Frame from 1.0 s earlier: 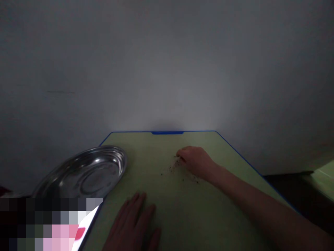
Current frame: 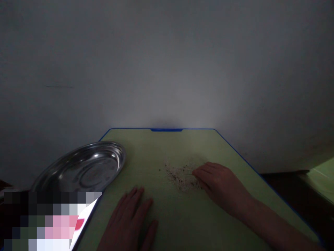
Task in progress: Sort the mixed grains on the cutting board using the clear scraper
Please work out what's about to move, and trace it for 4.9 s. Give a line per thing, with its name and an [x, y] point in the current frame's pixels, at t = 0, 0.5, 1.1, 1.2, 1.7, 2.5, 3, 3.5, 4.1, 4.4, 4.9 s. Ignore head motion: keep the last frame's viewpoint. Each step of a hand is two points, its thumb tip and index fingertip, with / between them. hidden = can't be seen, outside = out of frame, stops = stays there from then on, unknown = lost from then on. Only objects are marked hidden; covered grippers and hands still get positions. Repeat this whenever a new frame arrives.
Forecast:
clear plastic scraper: [200, 178] [181, 166] [190, 182] [185, 185] [189, 170] [167, 186] [167, 209] [169, 208] [190, 225] [180, 222] outside
pile of mixed grains: [184, 178] [187, 184] [185, 186] [184, 187] [187, 184] [173, 197] [164, 212] [166, 212] [175, 206] stops
left hand: [152, 223]/[151, 202] [152, 223]/[151, 203] [153, 228]/[151, 204] [153, 229]/[151, 205] [154, 228]/[152, 203] [128, 235]/[130, 204] [130, 238]/[130, 210] [131, 234]/[131, 208] stops
right hand: [201, 178]/[196, 182] [181, 160]/[179, 165] [189, 178]/[185, 183] [184, 181]/[180, 186] [188, 162]/[185, 164] [165, 178]/[160, 181] [168, 199]/[166, 208] [172, 196]/[170, 204] [188, 223]/[180, 229] [176, 217]/[169, 226] [177, 245]/outside

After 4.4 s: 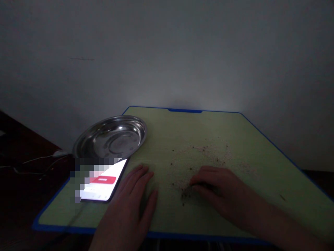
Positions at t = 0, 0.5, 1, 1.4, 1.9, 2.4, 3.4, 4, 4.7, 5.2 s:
clear plastic scraper: [199, 191] [200, 216] [196, 215] [199, 223] [199, 192] [202, 200] [206, 193] [207, 205] [215, 222] [212, 218]
right hand: [195, 187]/[188, 192] [197, 208]/[191, 217] [192, 207]/[186, 219] [193, 209]/[189, 222] [196, 188]/[189, 194] [199, 193]/[190, 197] [208, 197]/[198, 201] [207, 203]/[196, 207] [219, 217]/[212, 231] [215, 214]/[206, 223]

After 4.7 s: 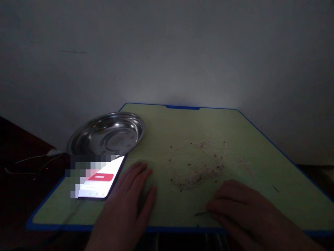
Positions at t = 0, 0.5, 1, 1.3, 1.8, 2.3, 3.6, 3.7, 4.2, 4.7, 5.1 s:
clear plastic scraper: [213, 215] [211, 212] [199, 190] [199, 194] [199, 222] [197, 188] [184, 201] [185, 207] [187, 219] [193, 221] [200, 189]
right hand: [217, 210]/[210, 224] [213, 208]/[204, 217] [198, 188]/[190, 192] [199, 194]/[189, 195] [199, 217]/[196, 228] [196, 188]/[189, 193] [189, 195]/[179, 206] [191, 200]/[182, 211] [193, 209]/[188, 227] [189, 221]/[191, 231] [204, 189]/[193, 187]

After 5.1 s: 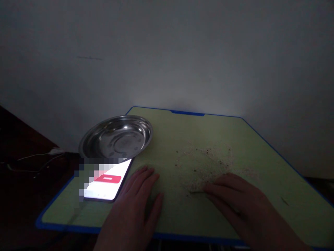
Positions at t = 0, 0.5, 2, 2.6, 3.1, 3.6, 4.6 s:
clear plastic scraper: [209, 195] [207, 199] [207, 209] [212, 217] [209, 216] [211, 232] [214, 239]
right hand: [213, 195]/[201, 193] [208, 200]/[196, 198] [211, 209]/[202, 215] [219, 215]/[208, 225] [213, 215]/[202, 220] [218, 227]/[208, 234] [218, 233]/[215, 247]

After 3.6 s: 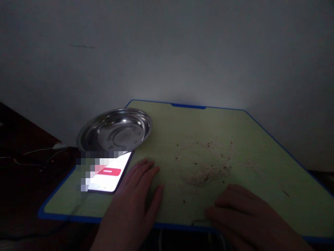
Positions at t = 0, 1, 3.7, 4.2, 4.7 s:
clear plastic scraper: [210, 222] [213, 229] [203, 215] [202, 214] [206, 223]
right hand: [217, 218]/[207, 224] [218, 223]/[214, 236] [210, 206]/[197, 216] [207, 207]/[195, 214] [208, 211]/[201, 223]

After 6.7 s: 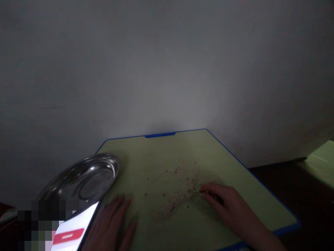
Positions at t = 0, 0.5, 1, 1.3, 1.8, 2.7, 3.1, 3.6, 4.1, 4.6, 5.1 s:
clear plastic scraper: [204, 199] [198, 212] [200, 214] [194, 232] [191, 249] [187, 208] [187, 220] [190, 229] [189, 236] outside [188, 234]
right hand: [203, 193]/[198, 196] [199, 202]/[191, 205] [201, 202]/[194, 203] [194, 218]/[187, 221] [190, 238]/[182, 240] [188, 201]/[181, 203] [187, 211]/[180, 212] [190, 218]/[183, 220] [189, 224]/[182, 227] [182, 238]/[174, 243] [188, 222]/[181, 224]

